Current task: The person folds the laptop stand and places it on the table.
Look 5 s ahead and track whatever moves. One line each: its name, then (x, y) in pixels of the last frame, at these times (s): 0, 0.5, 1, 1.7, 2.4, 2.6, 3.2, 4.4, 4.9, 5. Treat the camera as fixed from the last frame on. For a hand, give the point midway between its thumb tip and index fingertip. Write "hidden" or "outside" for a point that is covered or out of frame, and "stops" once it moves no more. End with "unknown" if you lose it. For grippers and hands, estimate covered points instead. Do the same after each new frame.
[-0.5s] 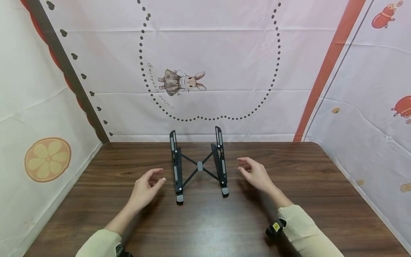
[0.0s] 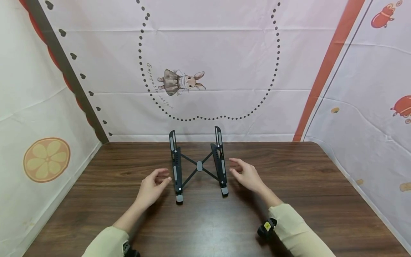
black folding laptop stand: (199, 166) (199, 166) (199, 166) (200, 166) (205, 165) (206, 164) (211, 163) stops
left hand: (166, 175) (171, 174) (172, 174) (172, 174) (177, 172) (178, 171) (183, 169) (186, 168) stops

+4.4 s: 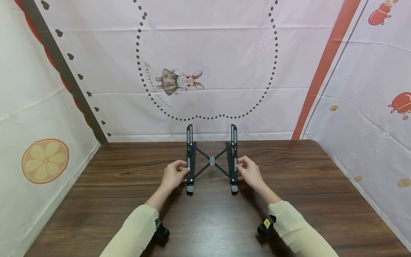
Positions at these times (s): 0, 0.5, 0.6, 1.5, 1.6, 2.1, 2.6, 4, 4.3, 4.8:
black folding laptop stand: (212, 161) (212, 161) (212, 161) (211, 160) (211, 160) (211, 159) (210, 158) (208, 156) stops
right hand: (234, 164) (233, 165) (233, 165) (232, 165) (232, 165) (231, 164) (228, 164) (220, 165) (220, 165) (217, 165)

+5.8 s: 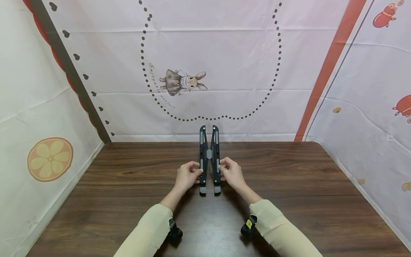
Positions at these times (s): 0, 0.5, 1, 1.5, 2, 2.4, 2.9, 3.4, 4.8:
left hand: (199, 169) (201, 169) (204, 169) (206, 169) (206, 169) (205, 169) (205, 170) (208, 182) (207, 186)

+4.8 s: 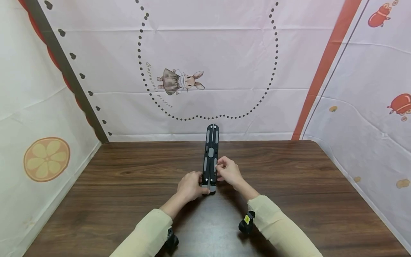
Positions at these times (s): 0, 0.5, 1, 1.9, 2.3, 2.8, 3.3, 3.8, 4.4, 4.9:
left hand: (204, 185) (207, 187) (205, 187) (194, 183) (190, 181) (190, 182) (189, 184) (187, 181) (185, 178) (184, 176)
right hand: (213, 166) (213, 166) (212, 166) (208, 168) (207, 168) (220, 155) (228, 136) (224, 133) (227, 137) (230, 141)

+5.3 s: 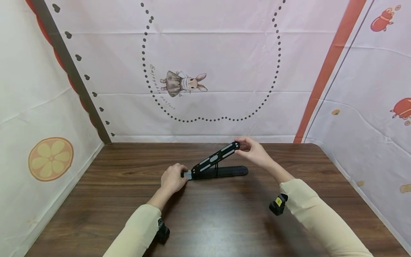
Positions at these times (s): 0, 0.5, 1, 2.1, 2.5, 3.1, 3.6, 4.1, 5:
left hand: (184, 175) (183, 170) (188, 170) (194, 163) (193, 161) stops
right hand: (233, 146) (232, 151) (232, 151) (230, 151) (229, 151) (231, 158) (234, 174) (235, 179) (235, 189)

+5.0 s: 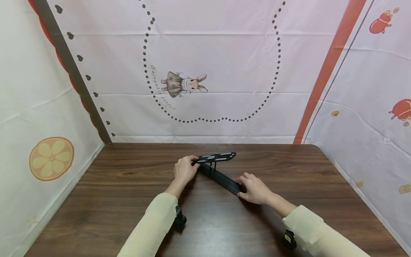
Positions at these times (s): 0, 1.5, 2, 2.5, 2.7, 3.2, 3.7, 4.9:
left hand: (196, 161) (203, 159) (204, 160) (205, 159) (207, 158) (209, 157) (207, 156) (204, 158)
right hand: (235, 189) (226, 200) (226, 201) (226, 201) (226, 200) (223, 200) (219, 201) (216, 200)

